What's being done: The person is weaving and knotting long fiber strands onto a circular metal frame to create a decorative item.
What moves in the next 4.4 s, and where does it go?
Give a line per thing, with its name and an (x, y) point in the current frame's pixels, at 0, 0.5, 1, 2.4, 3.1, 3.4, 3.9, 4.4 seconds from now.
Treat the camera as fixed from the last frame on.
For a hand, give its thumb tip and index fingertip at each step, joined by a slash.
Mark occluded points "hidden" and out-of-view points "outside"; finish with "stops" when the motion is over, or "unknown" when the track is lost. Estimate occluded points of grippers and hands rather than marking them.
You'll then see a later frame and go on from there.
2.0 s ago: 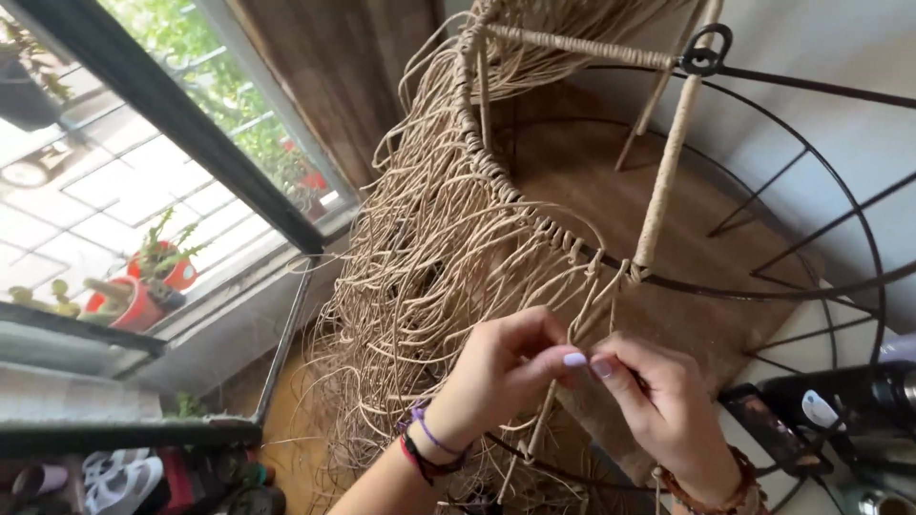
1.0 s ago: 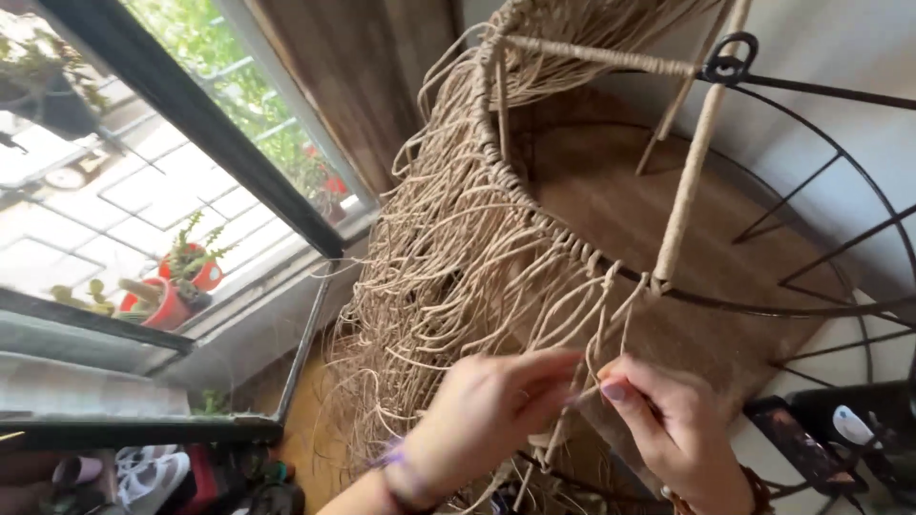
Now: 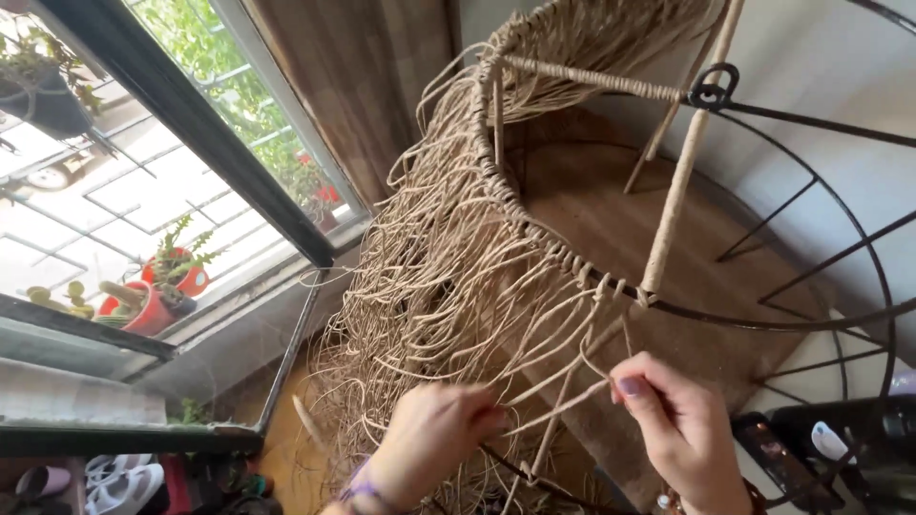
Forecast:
tan fiber strand: (587, 389) (585, 388) (581, 369) (581, 377) (584, 394) (582, 360) (579, 374) (592, 328)
left hand: (523, 414)/(509, 418) (524, 414)/(511, 422) (571, 395)/(573, 390) (557, 398)/(546, 402) (513, 421)/(506, 435) (578, 395)/(555, 409) (559, 405)/(538, 416) (562, 410)/(572, 367)
right hand: (619, 377)/(615, 402) (614, 382)/(613, 410) (600, 392)/(602, 417) (604, 387)/(600, 408) (606, 383)/(608, 412) (599, 388)/(596, 410) (602, 388)/(597, 409) (608, 380)/(590, 382)

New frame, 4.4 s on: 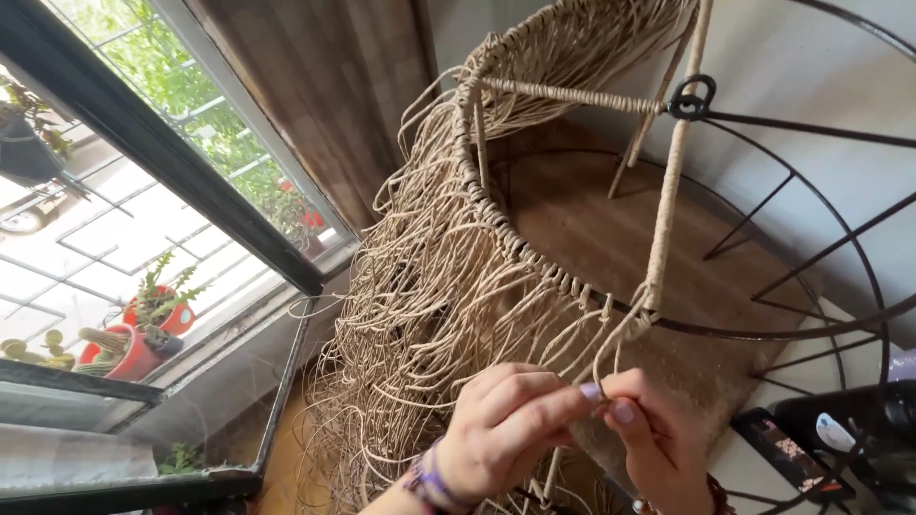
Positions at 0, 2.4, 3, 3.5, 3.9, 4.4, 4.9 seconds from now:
tan fiber strand: (601, 358) (570, 362) (562, 354) (498, 371) (486, 366) (486, 366) hidden
left hand: (577, 443)/(582, 396) (515, 380)/(528, 423) (522, 388)/(530, 412) (394, 429)/(421, 425) (336, 383)/(311, 387) (324, 356)/(306, 338) outside
right hand: (618, 404)/(599, 406) (633, 464)/(640, 477) (621, 293)/(624, 301) (583, 300)/(576, 258) (560, 298)/(585, 255) (613, 346)/(615, 301) outside

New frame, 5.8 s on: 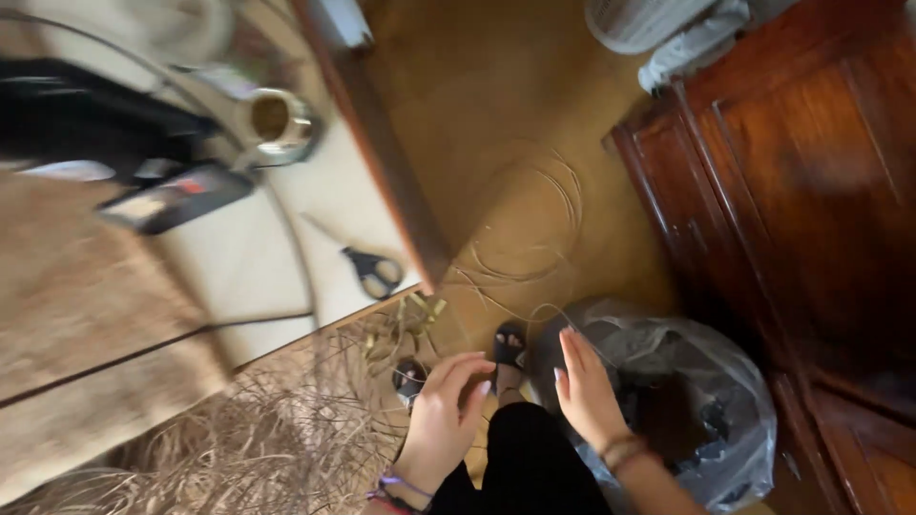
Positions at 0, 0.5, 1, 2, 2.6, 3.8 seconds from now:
long tan fiber strand: (522, 279) (548, 256) (535, 261) (798, 463) outside (666, 495)
left hand: (482, 385)/(491, 367) (503, 289)/(507, 277) (504, 292)/(506, 288) (682, 426)/(692, 368) (740, 504)/(736, 462) (572, 375)/(607, 334)
right hand: (559, 369)/(561, 331) (545, 289)/(566, 279) (546, 282)/(537, 277) (695, 404)/(695, 438) (809, 418)/(756, 459) (673, 410)/(702, 426)

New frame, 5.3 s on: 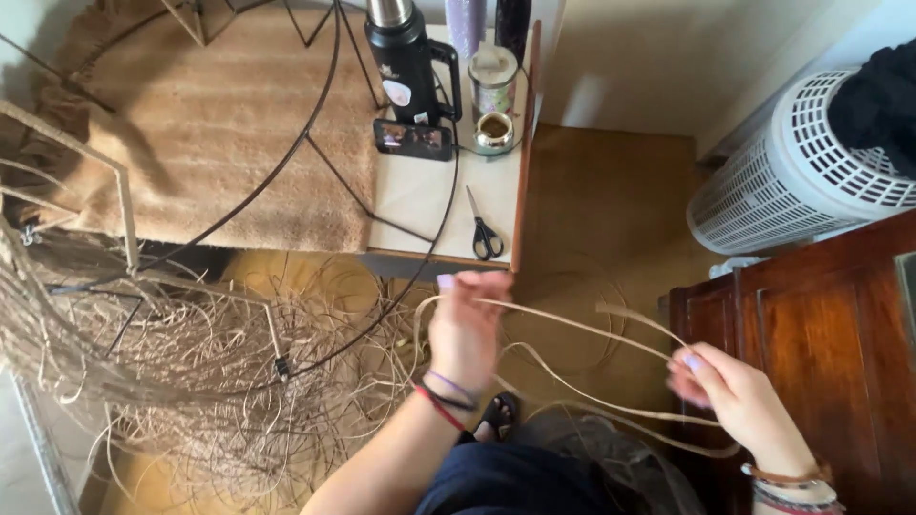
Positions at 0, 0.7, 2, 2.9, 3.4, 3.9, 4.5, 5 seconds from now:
long tan fiber strand: (580, 325) (618, 312) (584, 286) (569, 322) (577, 363) (578, 357) (598, 385) (544, 305)
left hand: (455, 277)/(489, 283) (571, 306)/(594, 314) (430, 267)/(435, 277) (491, 303)/(504, 302) (540, 296)/(567, 326) (568, 320)/(609, 311) (571, 361)/(589, 343) (425, 320)/(407, 288)
right hand: (686, 357)/(665, 366) (639, 329)/(618, 332) (727, 305)/(704, 314) (642, 326)/(625, 326) (609, 338)/(589, 343) (595, 367)/(574, 384) (610, 365)/(602, 368) (628, 328)/(614, 329)

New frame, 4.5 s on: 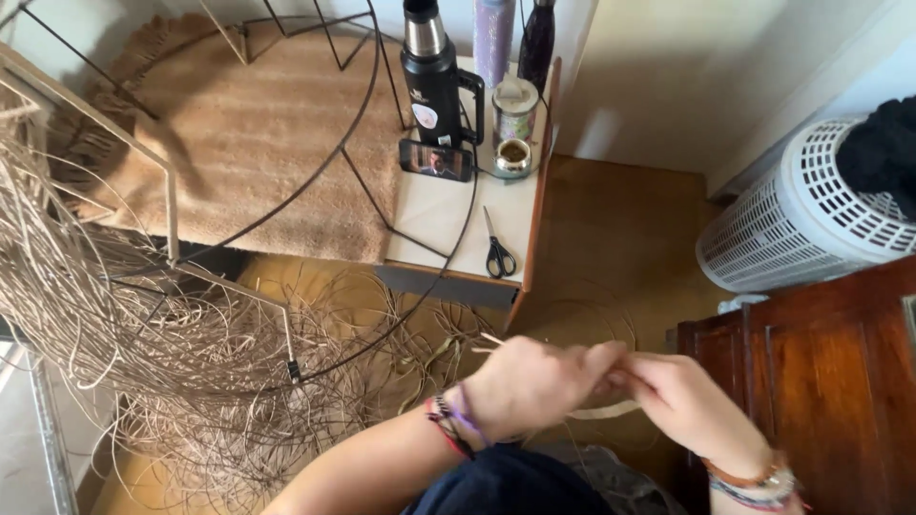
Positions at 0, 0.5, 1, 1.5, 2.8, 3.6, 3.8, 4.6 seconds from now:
long tan fiber strand: (608, 401) (558, 320) (526, 309) (398, 319) (325, 345) (296, 350) (297, 327) (277, 359)
left hand: (583, 375)/(600, 358) (442, 329)/(427, 298) (295, 350)/(295, 345) (277, 395)/(298, 358) (181, 356)/(201, 348) (155, 333)/(171, 326) (127, 325)/(138, 329) (158, 367)/(175, 351)
right hand: (620, 382)/(612, 386) (638, 345)/(625, 347) (665, 312)/(652, 324) (476, 318)/(472, 323) (395, 360)/(395, 361) (390, 332)/(394, 334) (419, 329)/(427, 348) (315, 359)/(314, 356)

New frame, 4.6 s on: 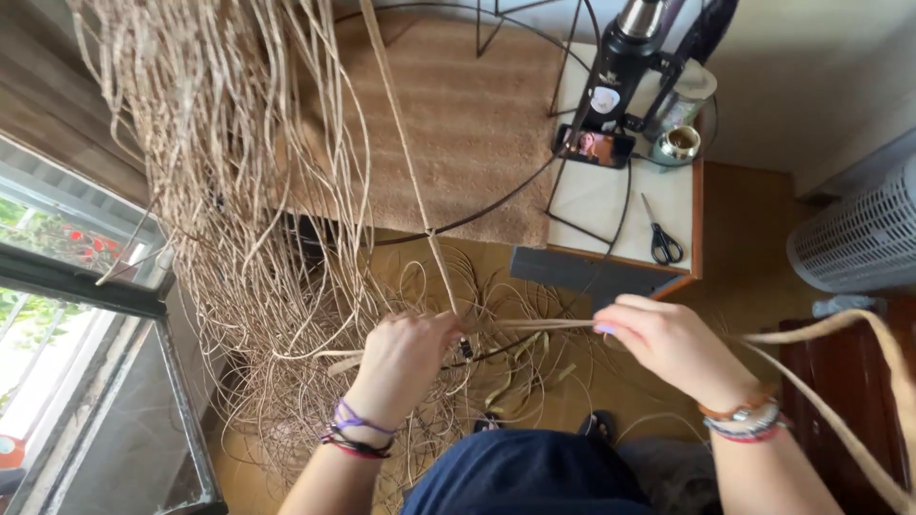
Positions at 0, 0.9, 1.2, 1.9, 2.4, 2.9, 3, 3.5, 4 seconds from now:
long tan fiber strand: (572, 325) (587, 321) (550, 321) (560, 315) (504, 300) (552, 349) (562, 340) (572, 357) (572, 358)
left hand: (460, 328)/(464, 314) (537, 340)/(537, 337) (531, 336)/(531, 333) (496, 316)/(514, 305) (474, 322)/(477, 324) (511, 345)/(502, 351) (471, 334)/(471, 339) (569, 387)/(561, 362) (584, 384)/(567, 336)
right hand: (603, 328)/(591, 325) (574, 333)/(568, 319) (581, 320)/(561, 317) (608, 328)/(610, 352) (689, 318)/(659, 285) (592, 368)/(584, 362) (636, 356)/(625, 356) (585, 379)/(603, 385) (581, 367)/(582, 375)

